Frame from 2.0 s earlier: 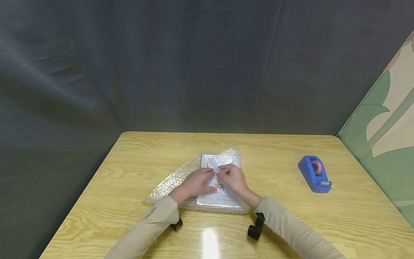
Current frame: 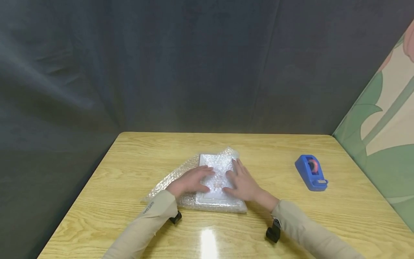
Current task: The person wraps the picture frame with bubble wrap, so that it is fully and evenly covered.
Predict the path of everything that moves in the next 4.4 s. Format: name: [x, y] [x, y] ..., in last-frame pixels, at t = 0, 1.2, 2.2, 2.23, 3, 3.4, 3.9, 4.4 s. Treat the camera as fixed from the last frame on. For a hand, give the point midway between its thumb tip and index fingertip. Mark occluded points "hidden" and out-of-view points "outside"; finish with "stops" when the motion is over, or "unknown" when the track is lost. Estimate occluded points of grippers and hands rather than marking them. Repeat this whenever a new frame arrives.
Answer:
clear bubble wrap sheet: [207, 182] [205, 182] [204, 182] [204, 182] [209, 182] [217, 181] stops
left hand: [218, 182] [182, 177] [159, 190] [159, 190] [179, 180] [211, 182] [225, 193] [225, 203]

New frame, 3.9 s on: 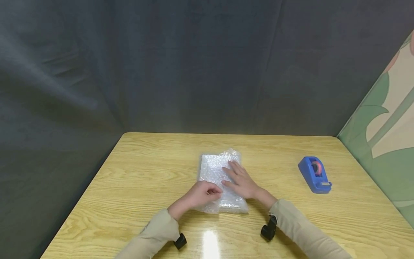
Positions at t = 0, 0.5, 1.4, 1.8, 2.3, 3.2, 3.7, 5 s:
left hand: [226, 194] [226, 205] [207, 202] [212, 199] [216, 202] [208, 169] [211, 170] unknown

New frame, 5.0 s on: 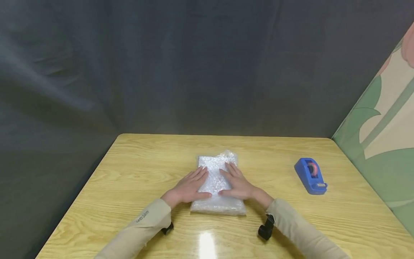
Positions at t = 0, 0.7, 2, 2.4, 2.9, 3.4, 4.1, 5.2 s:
clear bubble wrap sheet: [218, 183] [218, 178] stops
white picture frame: [218, 183] [218, 177] stops
right hand: [224, 181] [224, 176] [248, 171] [288, 167] [322, 172] [324, 182] [324, 184] [329, 190]

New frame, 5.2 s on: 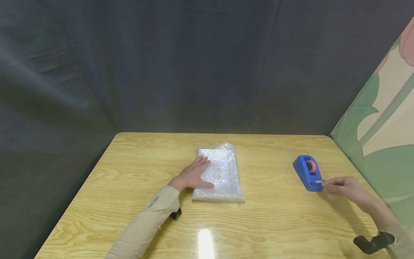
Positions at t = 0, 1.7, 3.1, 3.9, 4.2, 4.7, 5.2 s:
strip of clear tape: [322, 182] [328, 190] [320, 185] [310, 181] [286, 171] [252, 158] [219, 162]
right hand: [328, 187] [337, 195] [326, 188] [317, 181] [293, 171] [257, 158] [224, 162]

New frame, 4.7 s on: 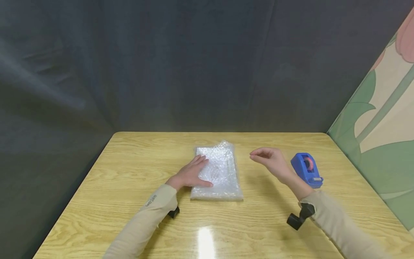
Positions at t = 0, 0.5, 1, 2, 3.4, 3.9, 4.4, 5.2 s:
strip of clear tape: [250, 156] [217, 161] [216, 163] [216, 168] hidden hidden hidden hidden
right hand: [255, 157] [223, 161] [221, 163] [221, 167] [219, 172] [219, 173] [227, 168] [236, 177]

